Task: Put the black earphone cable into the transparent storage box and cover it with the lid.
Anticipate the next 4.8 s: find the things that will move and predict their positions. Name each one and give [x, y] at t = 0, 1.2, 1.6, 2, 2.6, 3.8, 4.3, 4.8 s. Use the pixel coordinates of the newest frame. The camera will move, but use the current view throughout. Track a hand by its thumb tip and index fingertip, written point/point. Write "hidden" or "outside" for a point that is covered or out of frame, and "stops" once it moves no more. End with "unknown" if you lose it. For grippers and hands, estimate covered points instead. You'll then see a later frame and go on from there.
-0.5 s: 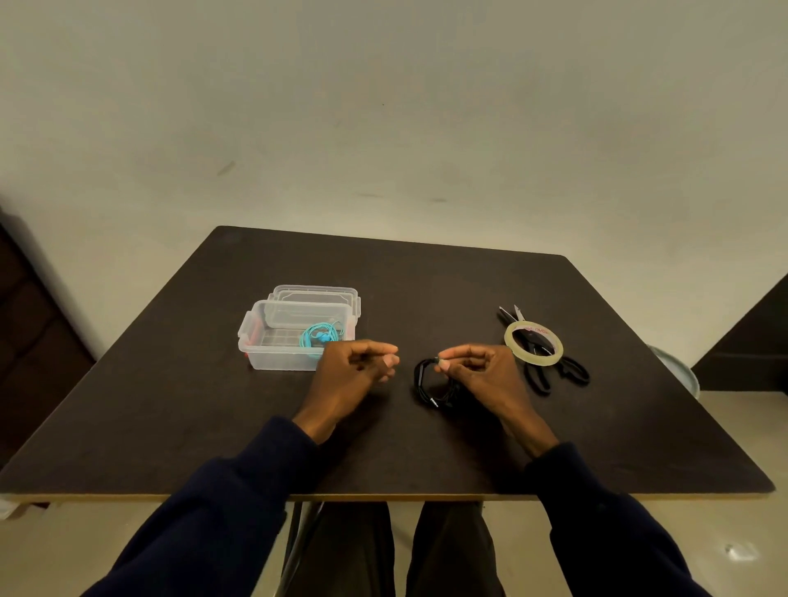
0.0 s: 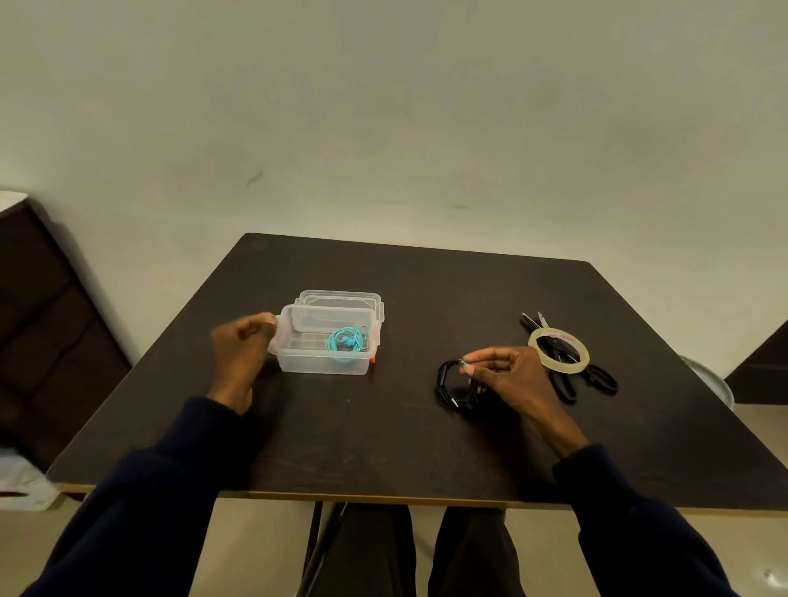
black coiled earphone cable: [458, 384] [412, 371] stops
transparent storage box: [325, 340] [433, 377] [432, 376] [439, 374] stops
blue coiled earphones: [346, 342] [446, 384] [451, 379] [456, 374] stops
left hand: [276, 320]/[276, 314] [384, 367]/[385, 351] [385, 367]/[380, 351] [384, 368]/[381, 352] [387, 363]/[382, 347] [384, 367]/[381, 350] [373, 354]/[369, 341] [296, 316]/[289, 324]
right hand: [464, 370]/[465, 362] [419, 354]/[419, 348] [426, 363]/[421, 357] [467, 343]/[461, 339] [455, 355]/[449, 346] [485, 340]/[484, 335] [494, 352]/[496, 343] [500, 352]/[501, 346]

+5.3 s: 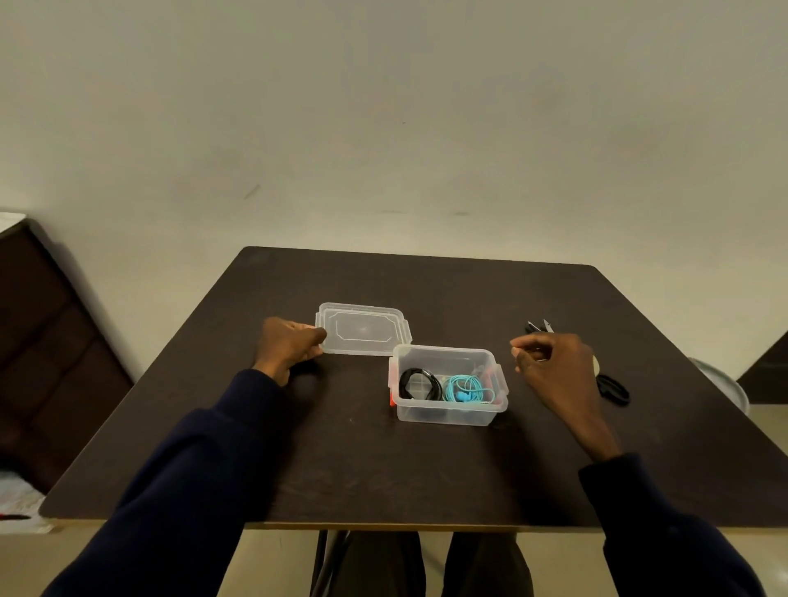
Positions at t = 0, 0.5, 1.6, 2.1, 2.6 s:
black coiled earphone cable: [420, 385] [420, 385] [420, 385] [420, 385] [421, 351]
transparent storage box: [447, 386] [447, 386] [446, 395] [446, 395] [440, 361]
transparent plastic lid: [363, 330] [415, 301] [450, 377] [449, 378] [441, 343]
blue coiled earphones: [464, 390] [464, 390] [464, 390] [464, 390] [458, 356]
left hand: [322, 338]/[321, 340] [371, 318]/[365, 305] [408, 390]/[392, 349] [414, 400]/[404, 358] [414, 363]/[404, 328]
right hand: [517, 351]/[518, 342] [482, 310]/[490, 299] [511, 393]/[503, 364] [503, 385]/[508, 366] [479, 358]/[493, 332]

